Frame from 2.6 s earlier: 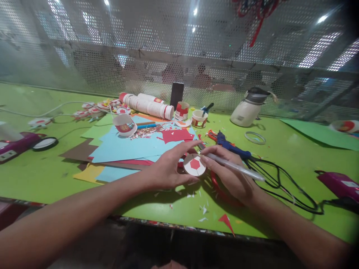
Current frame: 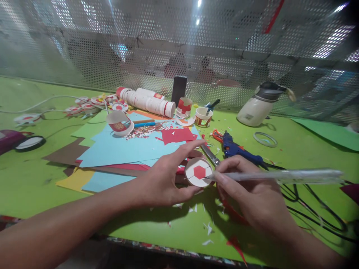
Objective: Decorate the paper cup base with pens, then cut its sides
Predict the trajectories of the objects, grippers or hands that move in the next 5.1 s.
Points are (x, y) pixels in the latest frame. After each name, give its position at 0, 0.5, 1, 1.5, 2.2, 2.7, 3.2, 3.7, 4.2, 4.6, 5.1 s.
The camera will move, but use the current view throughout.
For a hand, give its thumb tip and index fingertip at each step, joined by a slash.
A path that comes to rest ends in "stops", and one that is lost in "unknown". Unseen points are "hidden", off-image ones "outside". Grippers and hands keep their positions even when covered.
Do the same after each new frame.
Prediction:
clear silver pen: (275, 176) (280, 183) (278, 183) (276, 185) stops
left hand: (200, 188)/(208, 143) (199, 188)/(209, 142) (201, 189)/(211, 144) (200, 188)/(213, 146) (200, 189)/(213, 147) (198, 189)/(212, 147) (199, 190)/(213, 147) stops
right hand: (214, 173)/(218, 179) (216, 174)/(217, 184) (216, 175)/(216, 185) (216, 175)/(216, 185) (214, 176)/(215, 186) (212, 176)/(214, 186) (213, 175)/(215, 186) (213, 175)/(214, 186) (213, 176)/(215, 188) stops

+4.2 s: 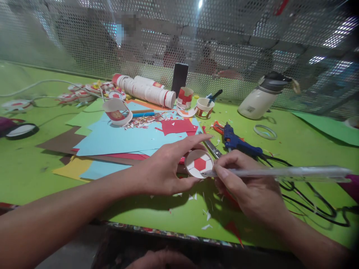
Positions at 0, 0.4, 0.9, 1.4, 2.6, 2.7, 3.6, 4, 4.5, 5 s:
left hand: (198, 179)/(216, 138) (197, 179)/(217, 138) (197, 179)/(217, 138) (198, 179)/(219, 139) (195, 179)/(218, 138) (195, 178)/(217, 139) (194, 176)/(225, 144) (194, 176)/(223, 139) (197, 176)/(219, 137) (197, 176)/(219, 137)

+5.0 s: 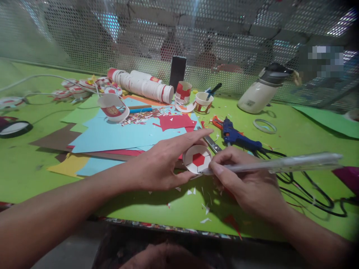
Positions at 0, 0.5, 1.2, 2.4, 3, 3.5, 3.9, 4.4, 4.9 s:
clear silver pen: (272, 164) (270, 165) (262, 165) (256, 163) (260, 165) (262, 170) (265, 169) (266, 169) (288, 168)
left hand: (195, 171)/(218, 130) (193, 171)/(220, 131) (197, 171)/(208, 128) (200, 174)/(208, 129) (203, 177)/(204, 141) (205, 169)/(199, 140) (201, 168)/(204, 148) (202, 168)/(205, 141) (200, 168)/(206, 147)
right hand: (211, 163)/(213, 173) (211, 165)/(213, 175) (222, 141)/(215, 140) (211, 150)/(211, 148) (212, 149)/(212, 146) (208, 157)/(212, 149) (213, 152)/(216, 147) (212, 152)/(215, 147) (231, 139)/(224, 138)

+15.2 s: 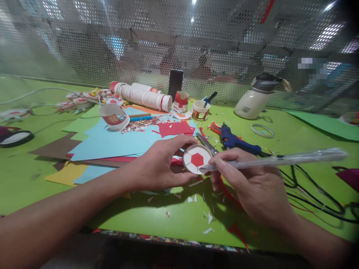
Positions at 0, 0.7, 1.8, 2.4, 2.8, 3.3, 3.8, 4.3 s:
paper cup base with red hexagon: (197, 159) (197, 159) (197, 160) (197, 161) (197, 161) (200, 162) (203, 165) (200, 154)
clear silver pen: (273, 161) (273, 162) (272, 162) (268, 161) (262, 160) (301, 169) (265, 168) (261, 157)
left hand: (195, 174)/(199, 152) (196, 173)/(199, 153) (195, 173)/(201, 153) (194, 174)/(202, 151) (193, 174)/(201, 150) (196, 175)/(204, 151) (198, 178)/(213, 154) (196, 169)/(202, 139)
right hand: (214, 161)/(211, 171) (211, 164)/(208, 171) (211, 165)/(209, 173) (210, 166)/(208, 176) (206, 168)/(206, 179) (239, 139)/(231, 133) (212, 150)/(205, 156) (211, 148)/(207, 154)

